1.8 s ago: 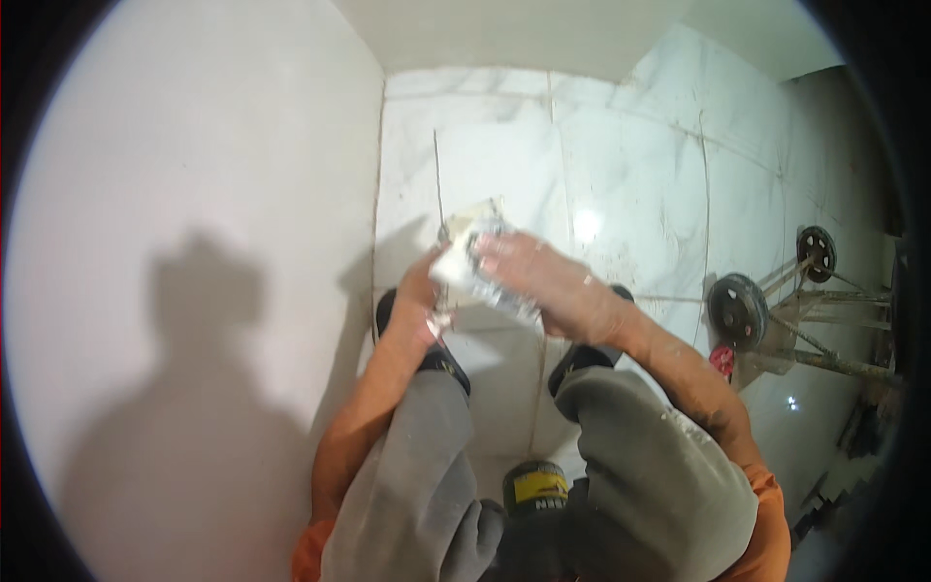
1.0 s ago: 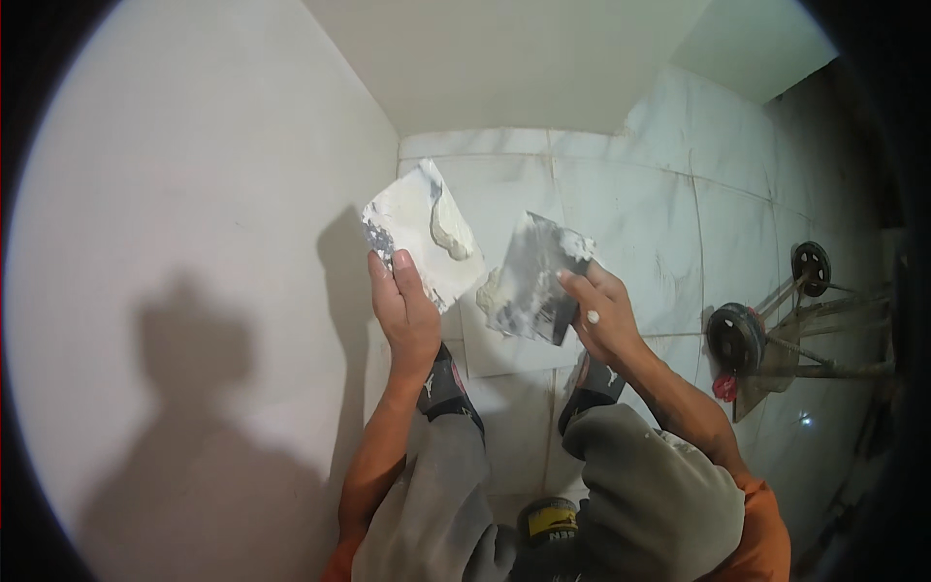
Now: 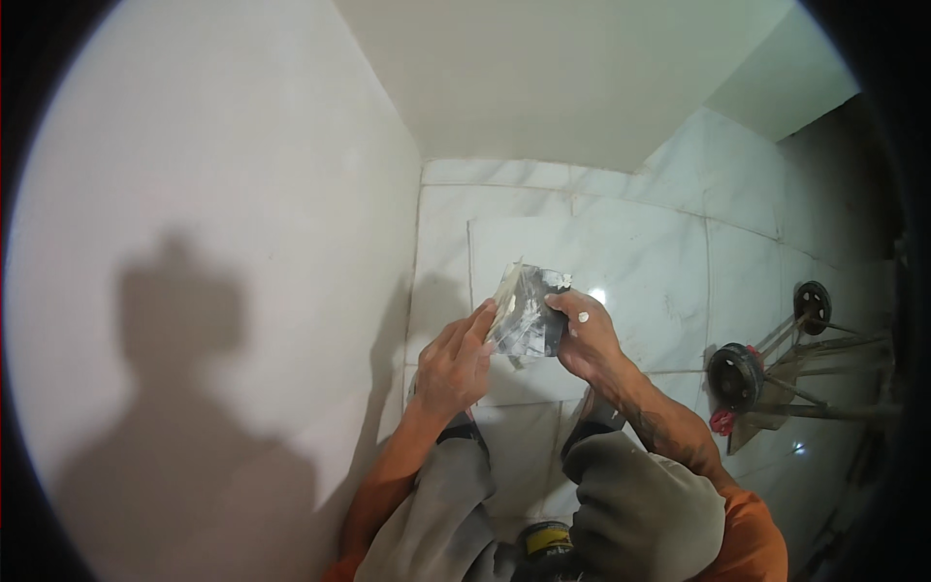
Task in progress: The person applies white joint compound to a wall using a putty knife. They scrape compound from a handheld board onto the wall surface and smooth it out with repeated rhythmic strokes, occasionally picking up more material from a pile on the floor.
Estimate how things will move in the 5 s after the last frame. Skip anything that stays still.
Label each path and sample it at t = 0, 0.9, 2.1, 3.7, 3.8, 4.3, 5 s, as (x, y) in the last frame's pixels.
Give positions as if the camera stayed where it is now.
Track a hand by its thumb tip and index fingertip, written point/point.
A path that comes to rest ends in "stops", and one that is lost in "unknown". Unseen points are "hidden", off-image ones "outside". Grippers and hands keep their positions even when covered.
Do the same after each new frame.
putty knife with black grip: (532, 310) (545, 208) (519, 38) (580, 88) (579, 129) (557, 167) (528, 122)
white compound-coated scraper board: (495, 323) (454, 335) (469, 380) stops
left hand: (488, 342)/(490, 308) (453, 356)/(443, 337) (466, 392)/(463, 377) (462, 396)/(458, 383) unknown
right hand: (551, 298)/(546, 296) (570, 206)/(557, 190) (516, 46)/(505, 7) (585, 109)/(568, 81) (581, 144)/(570, 122) (570, 184)/(557, 156) (530, 140)/(518, 116)

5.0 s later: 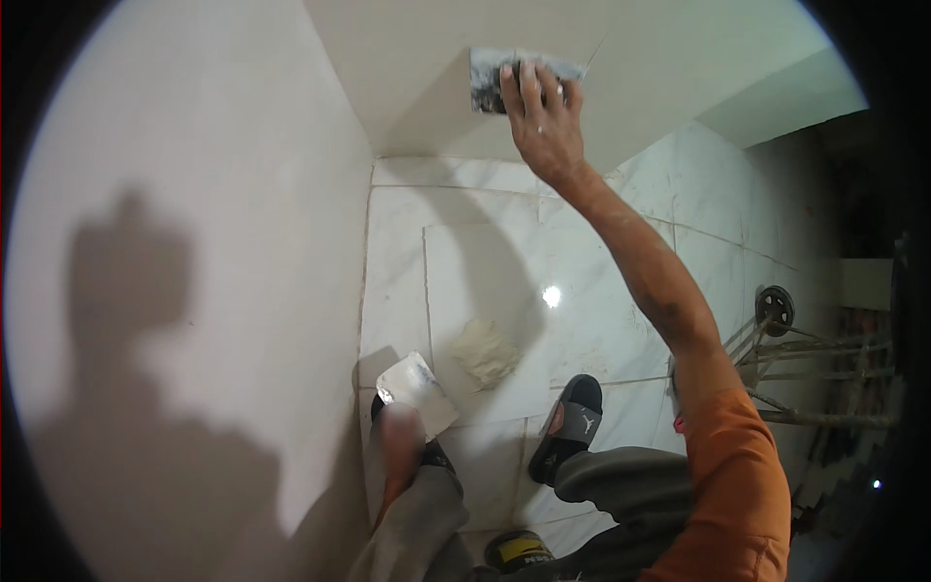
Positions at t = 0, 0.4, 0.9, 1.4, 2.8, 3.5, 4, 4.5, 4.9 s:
putty knife with black grip: (524, 81) (510, 156) (625, 28) (546, 146) (561, 135) (534, 119) (519, 166) (473, 187) outside
right hand: (522, 104)/(514, 72) (521, 172)/(511, 146) (637, 46)/(626, 4) (556, 169)/(551, 142) (580, 161)/(572, 126) (536, 138)/(526, 107) (522, 187)/(517, 168) (492, 192)/(482, 174) (504, 25)/outside

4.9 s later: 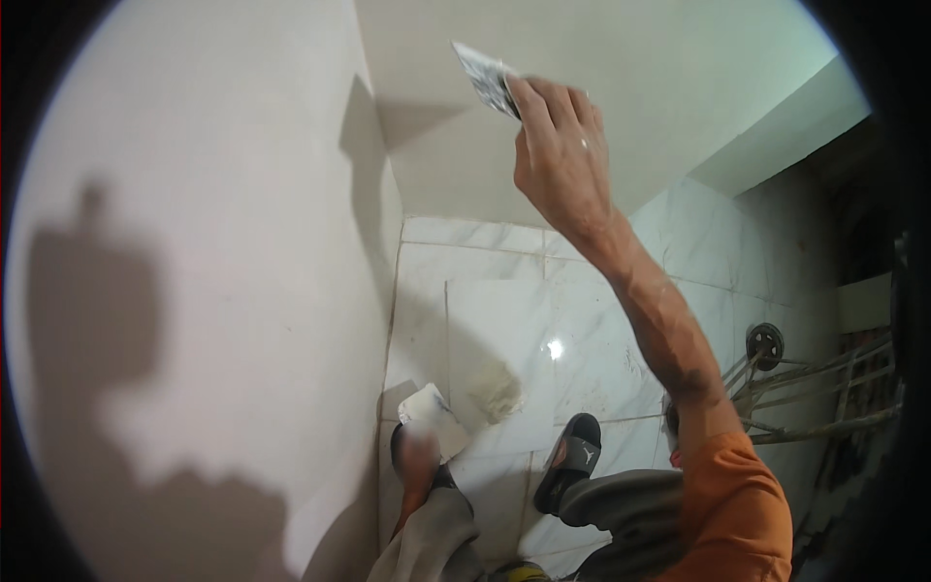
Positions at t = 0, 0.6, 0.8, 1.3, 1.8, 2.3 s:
putty knife with black grip: (492, 81) (477, 103) (476, 170) (474, 221) (557, 71) (502, 223)
right hand: (525, 120)/(512, 84) (479, 122)/(467, 93) (480, 185)/(470, 160) (482, 237)/(470, 211) (566, 98)/(555, 57) (511, 238)/(502, 213)

